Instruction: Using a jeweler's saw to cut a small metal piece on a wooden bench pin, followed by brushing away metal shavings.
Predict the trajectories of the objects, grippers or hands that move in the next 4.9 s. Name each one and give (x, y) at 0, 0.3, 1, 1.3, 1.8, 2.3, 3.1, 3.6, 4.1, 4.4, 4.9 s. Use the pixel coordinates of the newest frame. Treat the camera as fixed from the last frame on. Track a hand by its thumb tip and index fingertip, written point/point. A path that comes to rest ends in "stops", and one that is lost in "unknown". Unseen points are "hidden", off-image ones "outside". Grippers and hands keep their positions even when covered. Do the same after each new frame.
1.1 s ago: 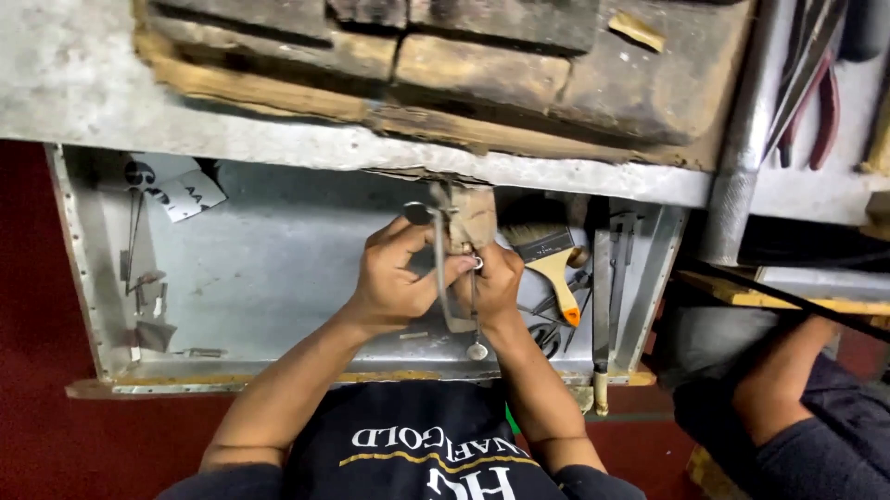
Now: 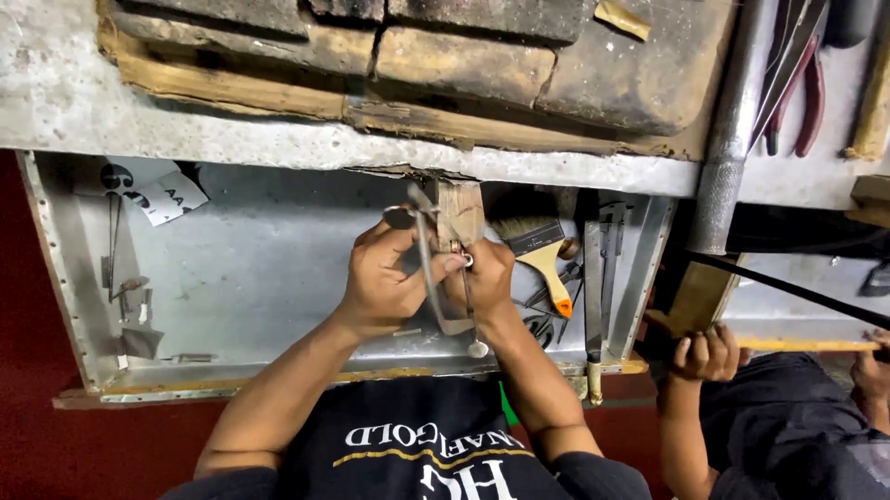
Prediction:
jeweler's saw: (448, 278) (458, 285) (444, 278) (443, 274) (438, 273) (468, 285) (493, 292) (477, 316) (572, 318) (496, 266) (489, 249)
left hand: (456, 253)/(436, 257) (460, 251)/(444, 254) (456, 253)/(437, 255) (457, 255)/(438, 259) (454, 257)/(436, 260) (453, 252)/(437, 253) (440, 253)/(438, 252) (440, 265)/(440, 261) (445, 257)/(447, 249) (440, 249)/(437, 254) (441, 248)/(439, 253)
right hand: (449, 248)/(461, 268) (459, 263)/(466, 279) (445, 249)/(458, 266) (448, 253)/(462, 269) (443, 247)/(456, 264) (445, 253)/(465, 276) (470, 264)/(470, 256) (464, 273)/(462, 262) (466, 264)/(466, 255) (450, 281)/(440, 296) (443, 269)/(434, 285)

